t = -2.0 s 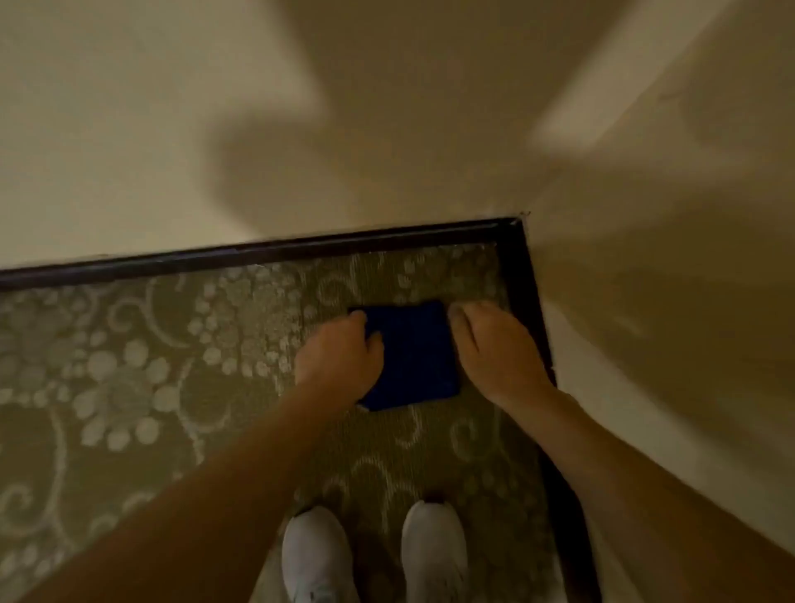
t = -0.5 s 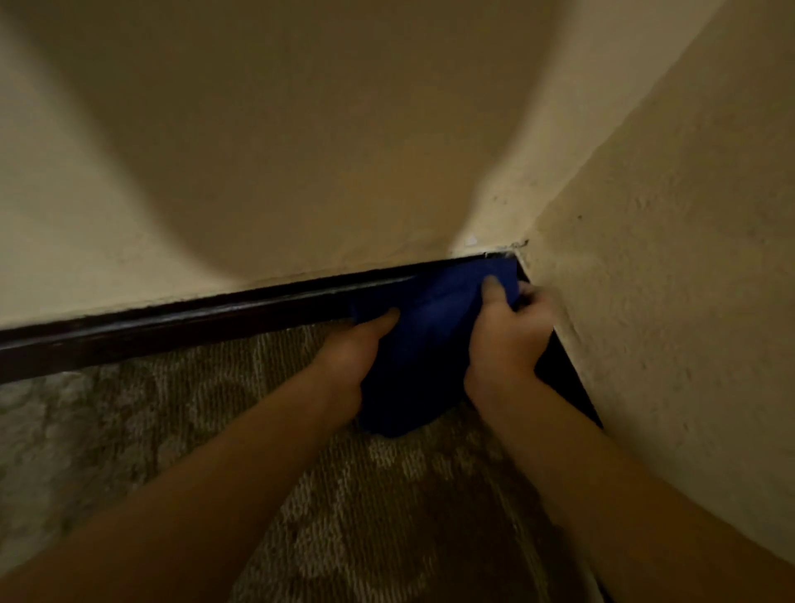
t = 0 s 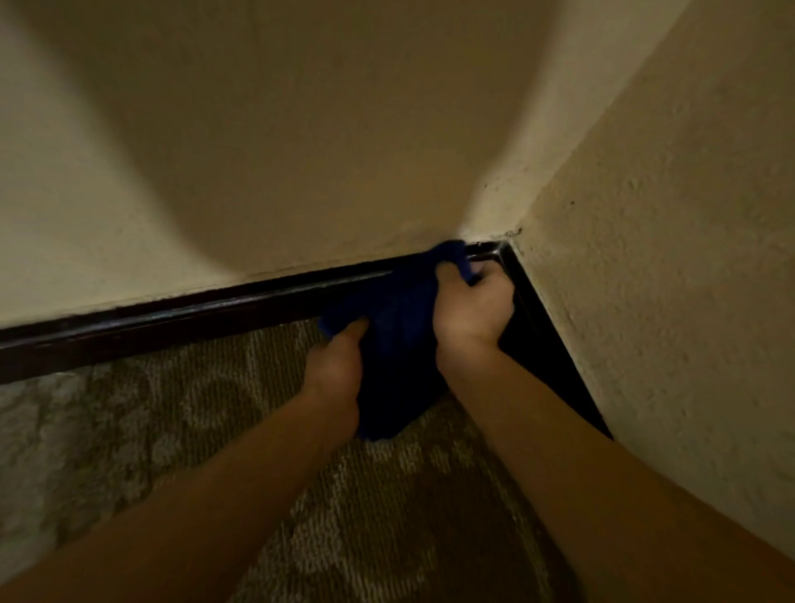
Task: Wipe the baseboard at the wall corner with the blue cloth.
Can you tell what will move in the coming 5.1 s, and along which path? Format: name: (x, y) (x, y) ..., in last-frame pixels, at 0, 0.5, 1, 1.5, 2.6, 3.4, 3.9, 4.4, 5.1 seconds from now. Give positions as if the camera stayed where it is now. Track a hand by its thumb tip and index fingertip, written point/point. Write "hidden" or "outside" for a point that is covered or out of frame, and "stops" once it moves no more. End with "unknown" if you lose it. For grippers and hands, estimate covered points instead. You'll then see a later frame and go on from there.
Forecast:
blue cloth: (397, 336) (429, 324) (418, 322) (416, 318) (227, 374) (325, 359) (229, 383) (198, 389) (171, 383)
left hand: (376, 308)/(365, 319) (398, 301)/(395, 307) (379, 293)/(384, 298) (377, 289)/(382, 297) (158, 349)/(169, 363) (262, 332)/(267, 331) (174, 378)/(193, 365) (163, 360)/(176, 352) (153, 370)/(167, 361)
right hand: (449, 259)/(452, 271) (480, 249)/(481, 263) (470, 257)/(467, 271) (464, 262)/(467, 276) (283, 295)/(299, 290) (370, 303)/(390, 304) (299, 297)/(310, 298) (240, 304)/(243, 309) (178, 310)/(198, 315)

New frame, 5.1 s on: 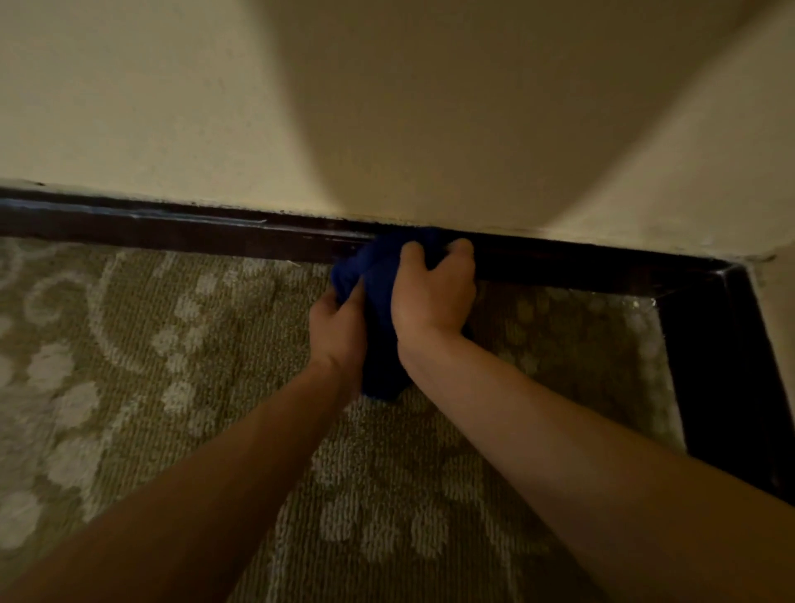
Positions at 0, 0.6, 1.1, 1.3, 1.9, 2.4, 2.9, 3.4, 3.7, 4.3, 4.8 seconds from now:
blue cloth: (383, 298) (345, 313) (362, 297) (319, 294) (338, 303) (327, 290) (288, 293) (169, 319) (244, 288) (235, 287) (199, 276)
left hand: (367, 282)/(375, 278) (298, 245)/(298, 257) (317, 262)/(315, 277) (279, 273)/(290, 287) (298, 268)/(298, 282) (294, 252)/(295, 259) (249, 257)/(257, 260) (91, 304)/(104, 288) (182, 238)/(188, 238) (180, 237)/(210, 245) (148, 228)/(158, 227)
right hand: (418, 238)/(426, 247) (429, 275)/(421, 291) (419, 248)/(445, 258) (350, 227)/(359, 241) (400, 233)/(412, 243) (384, 230)/(395, 243) (345, 233)/(371, 240) (244, 259)/(294, 267) (287, 237)/(330, 247) (245, 230)/(276, 243) (266, 233)/(274, 243)

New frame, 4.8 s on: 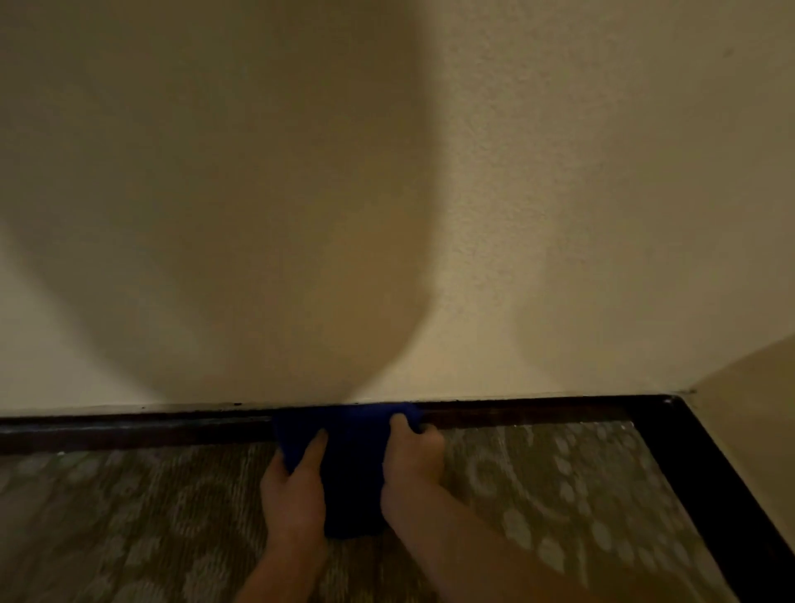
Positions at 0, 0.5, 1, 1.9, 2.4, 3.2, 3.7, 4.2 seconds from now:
blue cloth: (353, 460) (349, 463) (387, 464) (314, 469) (282, 468) (244, 462) (266, 455) (243, 460)
left hand: (325, 427)/(318, 423) (313, 428)/(308, 425) (349, 430)/(352, 428) (260, 436)/(261, 431) (227, 436)/(236, 431) (176, 424)/(184, 419) (188, 427)/(176, 417) (178, 431)/(176, 425)
right hand: (396, 415)/(397, 422) (388, 414)/(385, 425) (432, 418)/(433, 423) (357, 411)/(359, 422) (334, 409)/(336, 423) (285, 423)/(289, 439) (290, 417)/(298, 426) (281, 420)/(287, 431)

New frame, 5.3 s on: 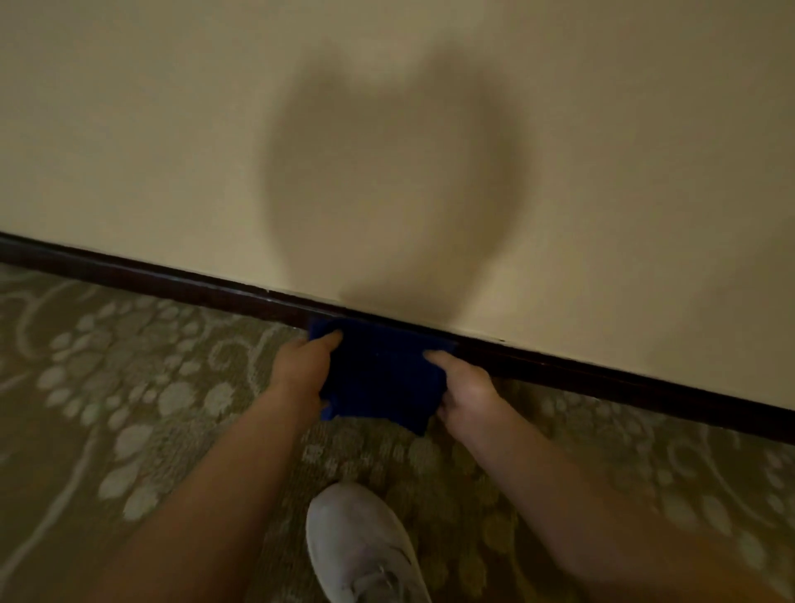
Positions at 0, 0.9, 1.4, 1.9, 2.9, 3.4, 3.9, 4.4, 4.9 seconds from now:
blue cloth: (381, 370) (401, 361) (387, 366) (357, 359) (325, 351) (340, 358) (283, 345) (163, 371) (236, 330)
left hand: (343, 331)/(340, 338) (357, 324)/(355, 321) (343, 334)/(338, 330) (316, 326)/(318, 326) (278, 308)/(288, 309) (303, 308)/(308, 315) (246, 313)/(251, 315) (108, 311)/(126, 323) (200, 308)/(213, 300)
right hand: (417, 352)/(422, 358) (431, 337)/(430, 349) (416, 338)/(416, 352) (388, 334)/(396, 342) (355, 333)/(359, 335) (369, 334)/(373, 338) (318, 319)/(326, 324) (189, 353)/(207, 360) (261, 335)/(274, 328)

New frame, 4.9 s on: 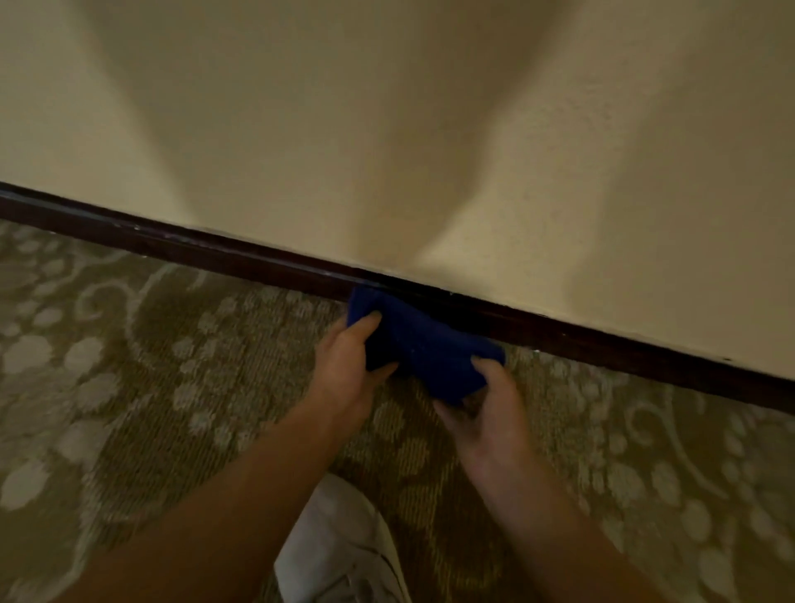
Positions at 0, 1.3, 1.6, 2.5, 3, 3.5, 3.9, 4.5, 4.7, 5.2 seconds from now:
blue cloth: (426, 344) (368, 306) (284, 294) (379, 304) (341, 300) (340, 301) (227, 283) (60, 247) (99, 241) (135, 245)
left hand: (379, 315)/(384, 302) (310, 286)/(319, 283) (240, 251)/(248, 249) (319, 272)/(324, 271) (293, 269)/(295, 265) (288, 270)/(297, 272) (162, 248)/(169, 245) outside (42, 193)/(42, 196) (66, 206)/(71, 207)
right hand: (467, 355)/(470, 341) (410, 308)/(415, 310) (325, 307)/(328, 300) (409, 309)/(410, 307) (382, 287)/(383, 286) (389, 291)/(392, 291) (275, 262)/(293, 270) (101, 257)/(123, 254) (131, 248)/(153, 241) (165, 238)/(189, 240)

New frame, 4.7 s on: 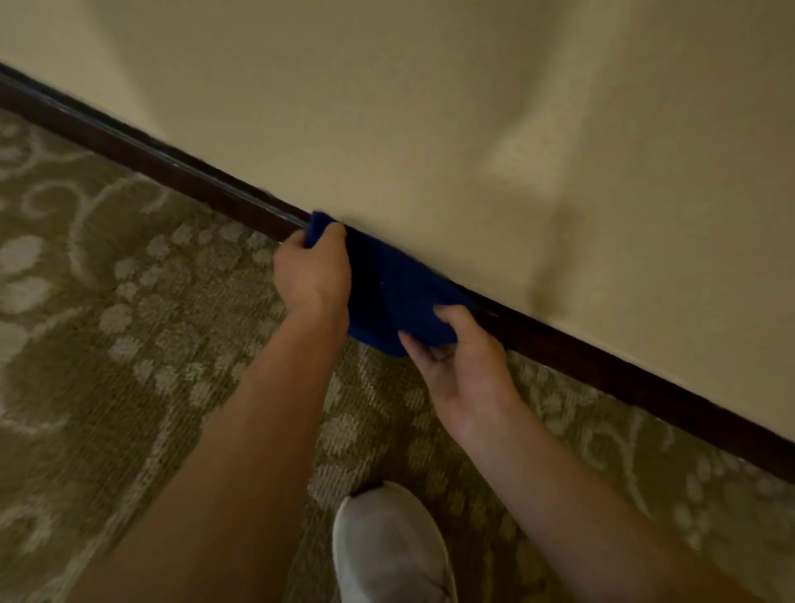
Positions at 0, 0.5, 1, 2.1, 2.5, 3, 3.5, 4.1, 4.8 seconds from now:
blue cloth: (385, 288) (411, 296) (436, 303) (423, 300) (363, 270) (323, 277) (151, 238) (288, 246) (274, 240)
left hand: (335, 226)/(341, 233) (350, 241)/(357, 244) (377, 257)/(384, 263) (374, 258)/(379, 260) (318, 221)/(322, 223) (262, 217)/(269, 229) (67, 169)/(47, 179) (238, 195)/(244, 199) (216, 192)/(219, 193)
right hand: (426, 307)/(428, 294) (453, 299)/(455, 295) (478, 303)/(480, 300) (461, 300)/(461, 300) (399, 281)/(400, 288) (364, 286)/(370, 276) (216, 249)/(227, 235) (325, 250)/(338, 252) (322, 235)/(332, 242)

